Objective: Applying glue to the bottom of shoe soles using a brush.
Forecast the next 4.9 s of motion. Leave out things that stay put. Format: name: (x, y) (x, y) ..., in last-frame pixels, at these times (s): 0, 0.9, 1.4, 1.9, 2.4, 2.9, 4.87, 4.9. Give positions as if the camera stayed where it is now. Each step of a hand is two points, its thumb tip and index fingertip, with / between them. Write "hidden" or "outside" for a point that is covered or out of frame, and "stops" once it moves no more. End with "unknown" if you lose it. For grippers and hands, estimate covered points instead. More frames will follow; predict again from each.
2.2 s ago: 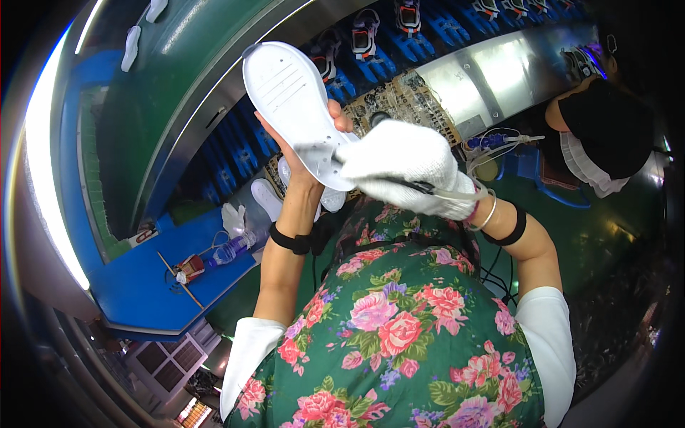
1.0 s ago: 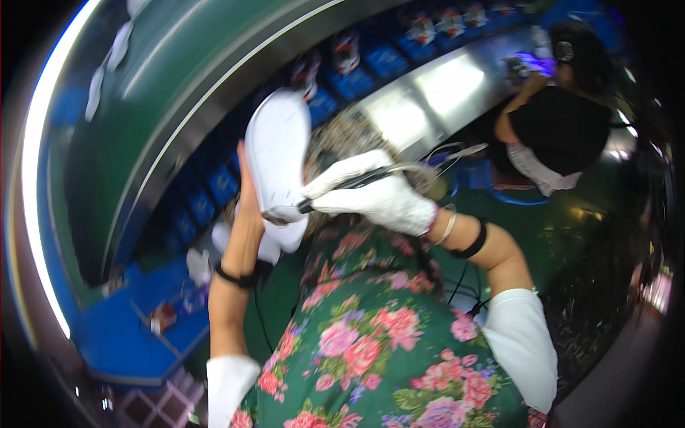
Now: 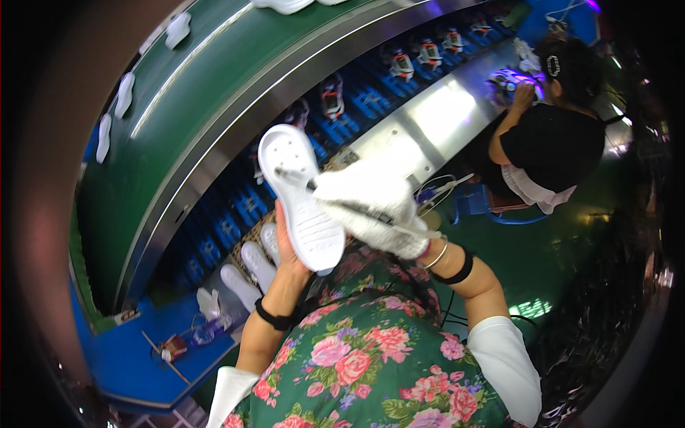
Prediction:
glue brush with black handle: (337, 199) (328, 204) (325, 257) (320, 245) (323, 257) (319, 258) (358, 206) (360, 204)
white shoe sole: (301, 198) (290, 198) (275, 193) (272, 192) (264, 198) (270, 198) hidden hidden
left hand: (266, 204)/(311, 184) (260, 204)/(307, 178) (250, 202)/(290, 170) (242, 204)/(293, 175) (225, 210)/(283, 179) (226, 206)/(284, 178) (281, 226)/(295, 222) (280, 212)/(293, 206)
right hand: (331, 209)/(324, 192) (323, 221)/(313, 209) (318, 257)/(305, 250) (322, 255)/(311, 245) (322, 269)/(315, 261) (322, 275)/(312, 269) (358, 206)/(355, 199) (361, 205)/(358, 198)

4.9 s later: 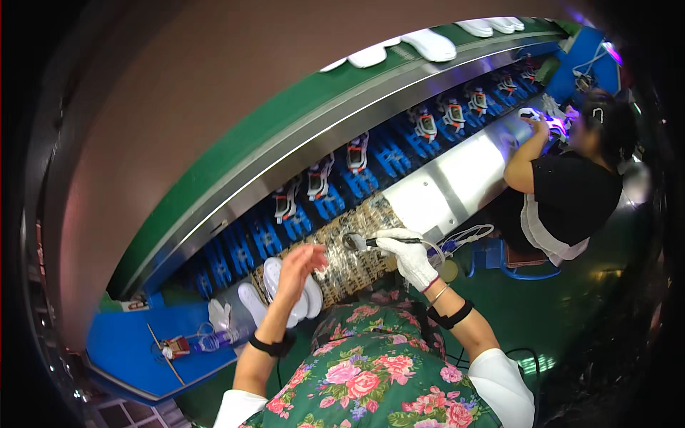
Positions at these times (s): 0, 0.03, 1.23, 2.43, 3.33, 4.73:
glue brush with black handle: (381, 242) (383, 241) (370, 221) (342, 261) (339, 288) (367, 246)
white shoe sole: (334, 65) (334, 65) (278, 236) (325, 242) (302, 226) (333, 252)
left hand: (309, 249)/(322, 248) (311, 236)/(323, 233) (279, 251)/(284, 235) (291, 236)/(329, 217) (262, 224)/(323, 229) (321, 242)/(339, 232)
right hand: (381, 242)/(379, 236) (385, 241)/(383, 235) (373, 228)/(366, 214) (346, 264)/(337, 253) (339, 294)/(326, 285) (365, 254)/(358, 243)

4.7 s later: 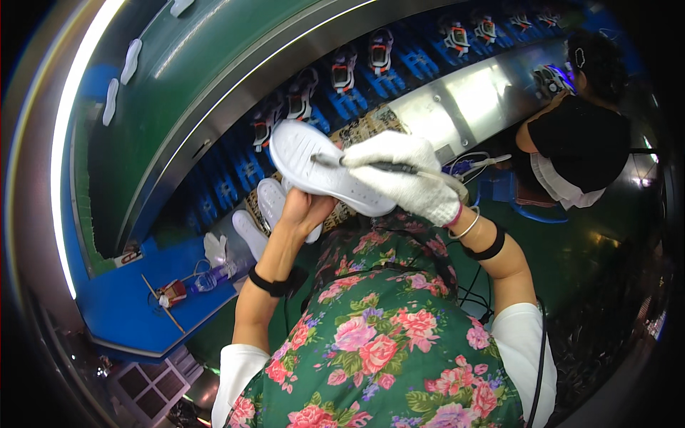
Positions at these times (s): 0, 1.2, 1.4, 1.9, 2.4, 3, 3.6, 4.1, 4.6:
glue brush with black handle: (364, 164) (345, 148) (335, 175) (336, 190) (342, 194) (338, 238) (348, 194) (357, 153) (396, 161)
white shoe sole: (326, 171) (325, 164) (313, 155) (294, 140) (288, 144) (292, 144) (297, 145) (225, 159) (193, 128)
white shoe sole: outside outside outside outside outside outside outside outside (297, 14)
left hand: (314, 161)/(335, 150) (300, 168)/(342, 149) (289, 162)/(333, 142) (267, 149)/(316, 120) (250, 154)/(313, 124) (250, 153)/(319, 126) (267, 148)/(317, 132) (194, 192)/(251, 135) (164, 106)/(198, 69)
right hand: (361, 173)/(354, 160) (348, 165)/(337, 151) (342, 176)/(331, 164) (337, 202)/(324, 189) (337, 216)/(330, 207) (345, 244)/(333, 239) (341, 204)/(333, 194) (362, 159)/(352, 145) (399, 162)/(394, 152)

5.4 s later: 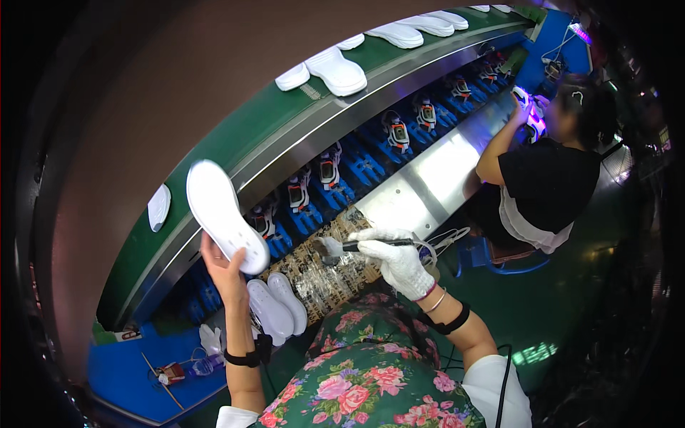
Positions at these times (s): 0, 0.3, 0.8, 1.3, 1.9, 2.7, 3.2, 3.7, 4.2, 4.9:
glue brush with black handle: (362, 246) (320, 240) (307, 235) (305, 281) (310, 281) (319, 307) (336, 290) (349, 258) (353, 262) (335, 254)
white shoe sole: (227, 216) (290, 262) (298, 264) (295, 262) (279, 252) (276, 246) (302, 241) (313, 260) (317, 249) (315, 252)
left hand: (240, 250)/(219, 232) (285, 275)/(306, 251) (261, 259)/(310, 235) (266, 257)/(304, 235) (242, 252)/(294, 235) (237, 230)/(292, 221) (266, 217)/(320, 227) (306, 257)/(325, 247) (287, 258)/(327, 237) (295, 255)/(332, 238)
right hand: (365, 247)/(359, 238) (327, 249)/(318, 235) (314, 250)/(300, 234) (311, 278)/(299, 270) (315, 292)/(303, 285) (325, 314)/(312, 310) (331, 301)/(322, 296) (340, 268)/(333, 257) (350, 271)/(346, 258) (336, 262)/(326, 248)

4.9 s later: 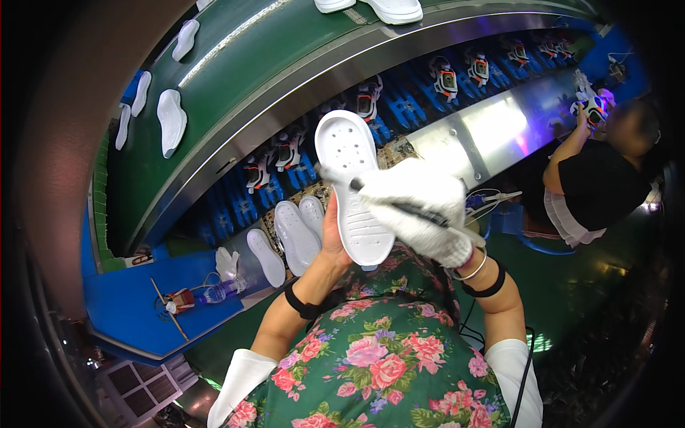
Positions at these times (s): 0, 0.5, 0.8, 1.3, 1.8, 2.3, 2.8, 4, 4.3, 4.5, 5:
glue brush with black handle: (380, 196) (373, 195) (374, 204) (373, 232) (374, 227) (369, 246) (385, 208) (421, 184) (437, 183) (450, 185) (460, 185)
white shoe sole: (354, 189) (338, 167) (329, 160) (322, 157) (335, 152) (329, 146) (336, 142) (196, 87) stops
white shoe sole: (394, 9) (394, 9) (394, 9) (394, 9) (394, 9) (394, 9) (394, 9) (394, 9) (394, 9) outside outside
left hand: (328, 189)/(372, 176) (308, 165)/(365, 148) (300, 163)/(353, 140) (290, 159)/(352, 141) (300, 151)/(356, 138) (284, 141)/(353, 130) (291, 137)/(354, 126) (243, 59)/(267, 47) (377, 30)/outside (368, 19)/(333, 9) outside
right hand: (379, 205)/(371, 188) (376, 208)/(370, 194) (375, 218)/(369, 205) (373, 242)/(364, 230) (379, 237)/(368, 232) (375, 250)/(366, 242) (383, 220)/(380, 210) (419, 188)/(414, 179) (437, 185)/(432, 176) (450, 187)/(446, 179) (460, 188)/(455, 179)

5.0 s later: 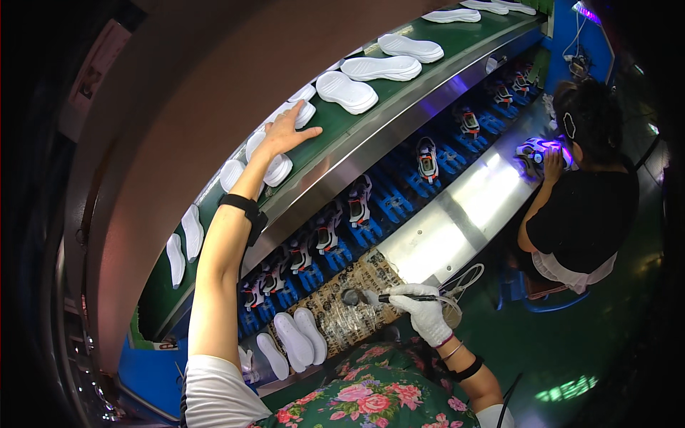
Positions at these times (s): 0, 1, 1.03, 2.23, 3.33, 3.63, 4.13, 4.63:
glue brush with black handle: (396, 297) (421, 286) (415, 285) (428, 269) (419, 269) stops
white shoe sole: (294, 114) (302, 130) (302, 130) hidden hidden hidden hidden hidden
white shoe sole: (346, 92) (359, 93) (351, 90) hidden hidden hidden (325, 118) (325, 118)
left hand: (319, 131)/(299, 102) (341, 112)/(336, 80) (342, 115)/(338, 80) (354, 74)/(355, 60) (329, 105)/(314, 85) (323, 115)/(318, 87) (301, 138)/(300, 115) (303, 145)/(292, 138)
right hand: (395, 300)/(392, 293) (417, 288)/(415, 283) (413, 287)/(411, 282) (425, 270)/(423, 265) (416, 271)/(414, 266) stops

